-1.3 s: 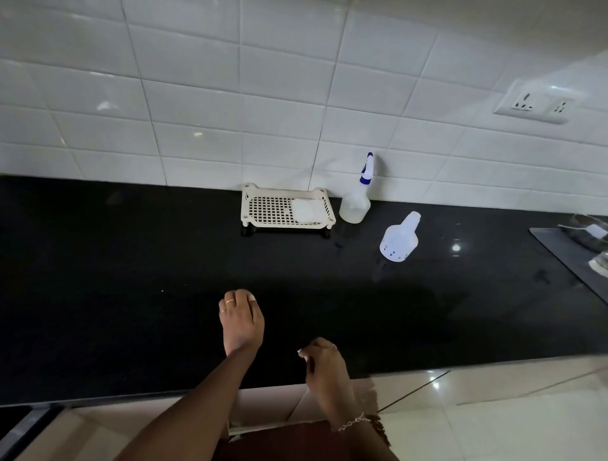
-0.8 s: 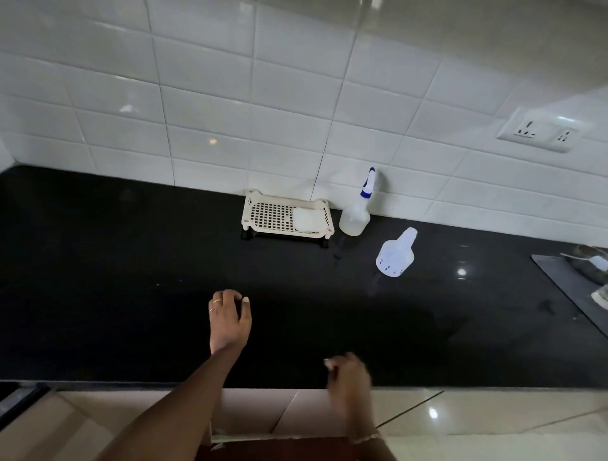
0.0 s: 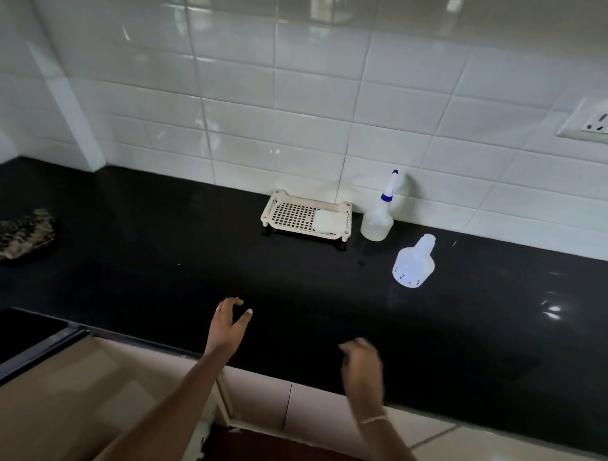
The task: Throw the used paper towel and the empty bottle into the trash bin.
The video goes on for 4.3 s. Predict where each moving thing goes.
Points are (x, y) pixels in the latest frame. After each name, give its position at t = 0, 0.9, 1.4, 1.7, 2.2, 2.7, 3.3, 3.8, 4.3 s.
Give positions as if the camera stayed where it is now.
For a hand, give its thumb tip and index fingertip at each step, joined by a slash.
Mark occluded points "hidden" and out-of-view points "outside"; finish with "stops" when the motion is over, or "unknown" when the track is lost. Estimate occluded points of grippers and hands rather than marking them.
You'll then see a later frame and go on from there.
small crumpled white paper towel: (343, 349) outside outside outside hidden hidden hidden hidden hidden
left hand: (249, 310)/(243, 302) outside outside unknown
right hand: (352, 358)/(342, 345) outside outside outside outside outside (167, 326)/(158, 323) (362, 292)/(358, 298) (424, 246)/(437, 220)

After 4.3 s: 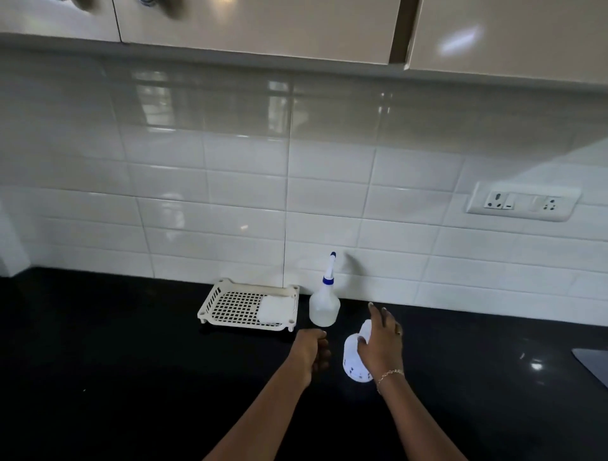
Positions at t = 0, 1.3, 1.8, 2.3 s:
empty white plastic bottle: (357, 356) outside outside outside
left hand: (324, 336)/(329, 340) outside unknown
right hand: (362, 337)/(372, 306) outside unknown

